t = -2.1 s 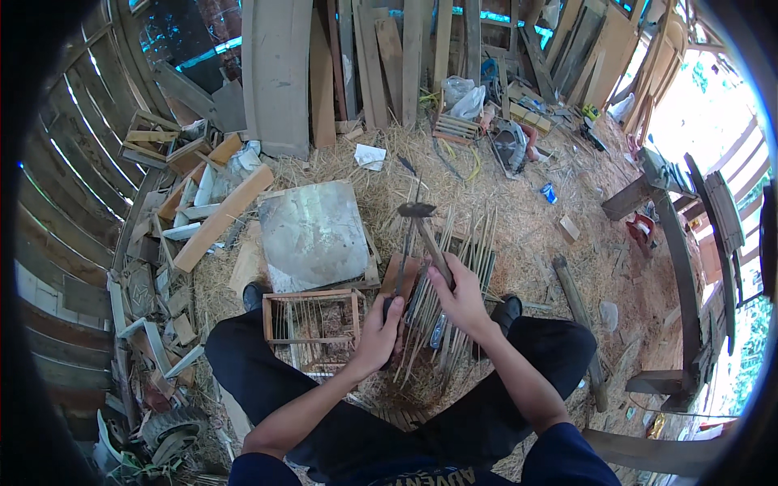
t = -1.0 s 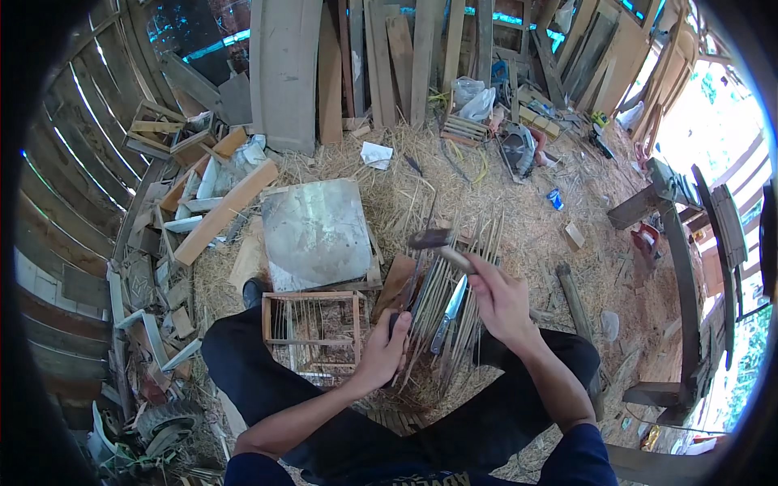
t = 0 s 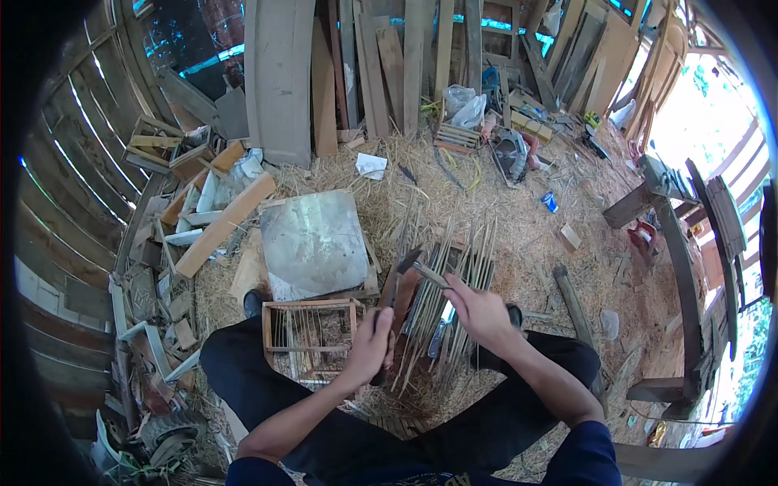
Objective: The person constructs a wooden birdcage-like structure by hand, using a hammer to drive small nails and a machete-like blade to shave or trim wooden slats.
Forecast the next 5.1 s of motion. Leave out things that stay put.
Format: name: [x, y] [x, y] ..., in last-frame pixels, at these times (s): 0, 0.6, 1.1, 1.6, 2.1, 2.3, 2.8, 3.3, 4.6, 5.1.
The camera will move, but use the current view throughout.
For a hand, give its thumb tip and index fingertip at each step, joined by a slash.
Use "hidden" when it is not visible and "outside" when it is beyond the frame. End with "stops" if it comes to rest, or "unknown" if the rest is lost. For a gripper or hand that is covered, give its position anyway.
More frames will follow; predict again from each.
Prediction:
hammer with wooden handle: [435, 278] [485, 284] [458, 263] [434, 279] [433, 281] [450, 262] [427, 279] [429, 273] [432, 279] [450, 263]
left hand: [387, 311]/[390, 323] [389, 312]/[390, 324] [387, 315]/[390, 330] [388, 315]/[387, 328] [378, 303]/[379, 317] [378, 304]/[380, 317] [390, 321]/[390, 330] [393, 314]/[392, 327] [388, 304]/[385, 314] [396, 305]/[385, 304]
right hand: [457, 293]/[456, 275] [468, 291]/[463, 265] [470, 289]/[467, 265] [450, 300]/[451, 275] [449, 300]/[448, 279] [459, 292]/[463, 265] [437, 295]/[440, 275] [443, 295]/[444, 278] [449, 300]/[451, 284] [464, 289]/[466, 269]

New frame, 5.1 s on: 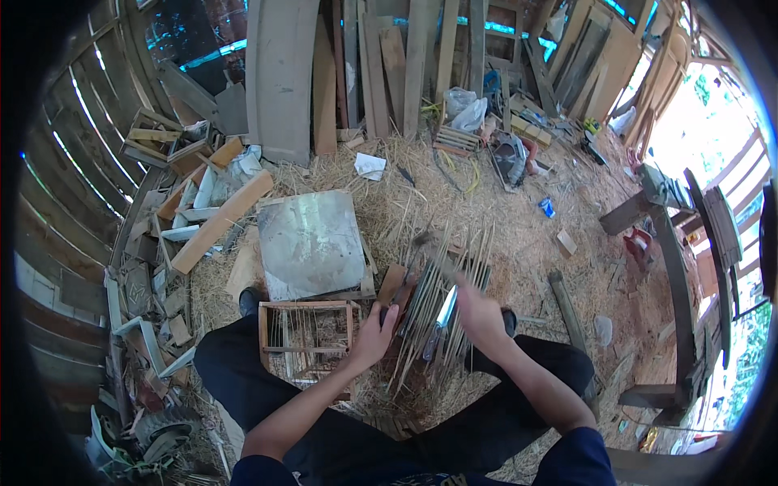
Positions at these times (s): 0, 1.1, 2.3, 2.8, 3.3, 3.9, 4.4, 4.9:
hammer with wooden handle: [449, 267] [456, 259] [462, 251] [455, 250] [439, 263] [457, 260] [465, 261] [450, 242]
machete with black handle: [406, 273] [400, 272] [407, 286] [407, 285] [400, 282] [390, 279] [402, 288] [390, 280]
right hand: [462, 293]/[465, 274] [465, 283]/[465, 284] [465, 280]/[464, 282] [460, 280]/[459, 286] [451, 288]/[450, 295] [461, 289]/[456, 293] [471, 289]/[465, 288] [458, 270]/[456, 274]

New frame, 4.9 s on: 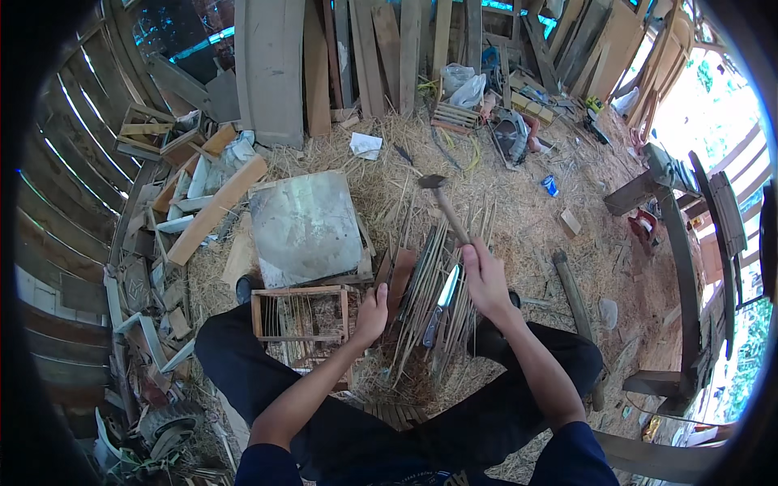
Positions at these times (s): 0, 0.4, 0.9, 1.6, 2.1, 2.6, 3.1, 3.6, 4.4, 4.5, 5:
hammer with wooden handle: [453, 221] [442, 250] [452, 248] [441, 264] [430, 274] [438, 280] [456, 283] [465, 329] stops
machete with black handle: [391, 261] [396, 263] [390, 264] [402, 271] [401, 279] [403, 272] [381, 240] [384, 231] [403, 222] [405, 217] [388, 204]
split bamboo stick: hidden hidden hidden hidden hidden hidden [371, 234] [361, 228] [364, 247] [366, 242] [406, 214]
left hand: [381, 286]/[379, 297] [379, 287]/[380, 296] [377, 290]/[379, 295] [390, 296]/[390, 300] [391, 301]/[388, 303] [392, 294]/[390, 301] [372, 272]/[375, 282] [368, 274]/[377, 284] [346, 301]/[353, 257] [353, 301]/[351, 254] [363, 280]/[340, 247]
right hand: [461, 251]/[460, 254] [447, 269]/[450, 270] [448, 270]/[451, 270] [448, 267]/[450, 274] [441, 282]/[448, 286] [446, 285]/[452, 288] [455, 288]/[464, 282] [423, 299]/[431, 272] [366, 298]/[362, 281] [368, 293]/[367, 283] [414, 280]/[422, 262]

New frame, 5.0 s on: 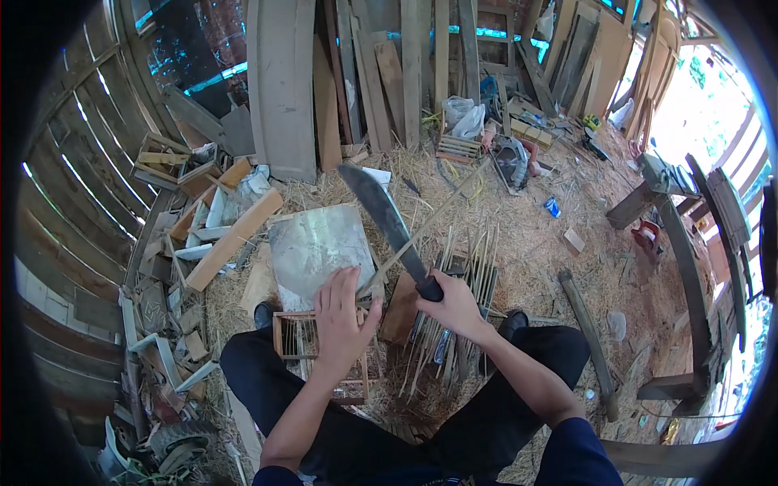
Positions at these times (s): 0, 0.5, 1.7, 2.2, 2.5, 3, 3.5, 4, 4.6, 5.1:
machete with black handle: [395, 233] [381, 239] [394, 259] [388, 284] [381, 273] [362, 262] [367, 260] [396, 289] [387, 251] [370, 256]
split bamboo stick: [411, 242] [407, 267] [424, 271] [412, 297] [410, 291] [395, 290] [397, 280] [410, 318] [388, 309] [384, 308]
left hand: [375, 300]/[354, 271] [381, 300]/[389, 330] [381, 324]/[382, 356] [381, 324]/[406, 344] [395, 319]/[403, 347] [389, 311]/[400, 335] [382, 307]/[390, 336] [392, 341]/[398, 369] [377, 301]/[386, 323] [374, 307]/[379, 333]
right hand: [420, 301]/[428, 285] [420, 300]/[423, 280] [455, 277]/[466, 257] [457, 291]/[459, 276] [446, 282]/[449, 268] [417, 278]/[425, 264] [432, 277]/[435, 261] [460, 297]/[464, 285] [414, 323]/[431, 315] [411, 314]/[419, 309]

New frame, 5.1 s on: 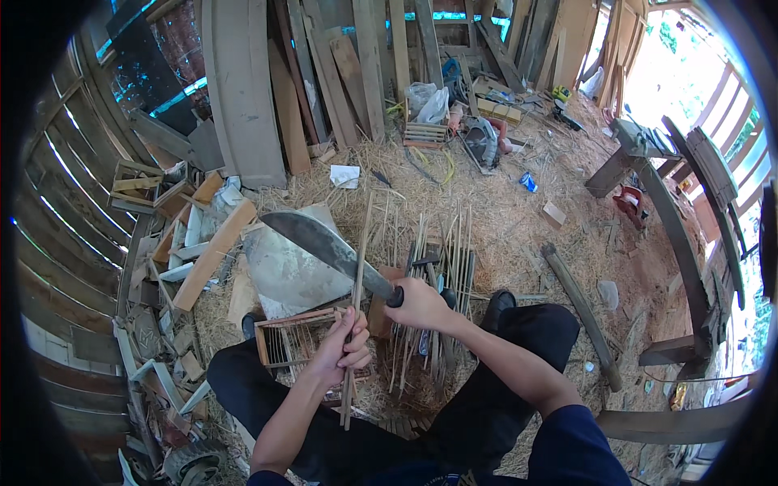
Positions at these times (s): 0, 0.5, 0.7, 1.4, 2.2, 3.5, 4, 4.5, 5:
machete with black handle: [339, 254] [333, 252] [331, 248] [326, 243] [447, 185] [375, 245] [392, 257] [386, 246] [423, 245]
split bamboo stick: [356, 306] [355, 305] [354, 300] [349, 296] [327, 307] [332, 315] [342, 312] [343, 312] [351, 310]
left hand: [346, 306]/[355, 331] [345, 305]/[358, 328] [344, 302]/[358, 324] [341, 295]/[356, 315] [334, 309]/[349, 313] [331, 298]/[345, 302] [341, 296]/[356, 298] [341, 297]/[351, 297] [355, 299]/[363, 303]
right hand: [388, 308]/[395, 302] [377, 299]/[383, 286] [374, 292]/[383, 280] [381, 274]/[389, 261] [443, 244]/[454, 252] [387, 284]/[398, 273] [384, 273]/[397, 254] [381, 274]/[394, 244] [424, 285]/[428, 253]

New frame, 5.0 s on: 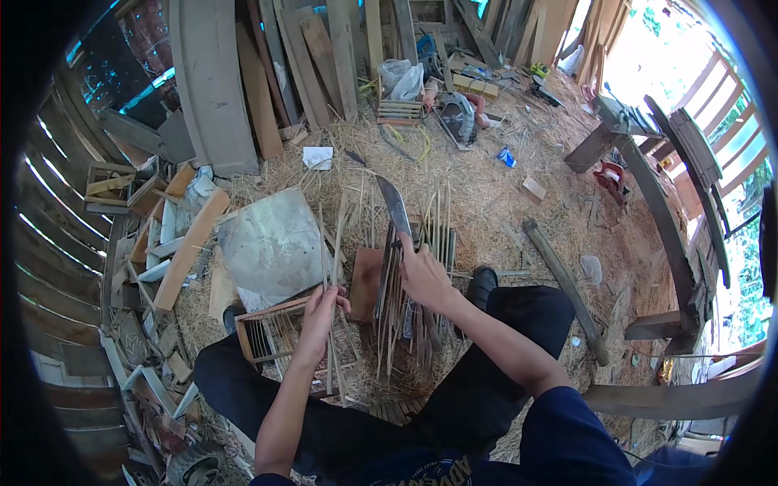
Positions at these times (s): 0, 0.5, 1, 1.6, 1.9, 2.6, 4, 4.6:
machete with black handle: [401, 226] [410, 240] [413, 238] [408, 249] stops
split bamboo stick: [331, 298] [342, 295] [347, 302] [340, 310] [340, 319] [358, 297] [355, 296] [361, 285]
left hand: [334, 286]/[342, 290] [346, 289]/[355, 289] [349, 289]/[358, 290] [338, 287]/[348, 289] [332, 286]/[346, 290] [355, 300]/[351, 281] stops
right hand: [404, 267]/[406, 233] [419, 283]/[411, 246] [415, 278]/[410, 246] [355, 348]/[332, 336] [352, 334]/[332, 328] [374, 295]/[358, 283] [369, 277]/[364, 260] [372, 274]/[376, 265]

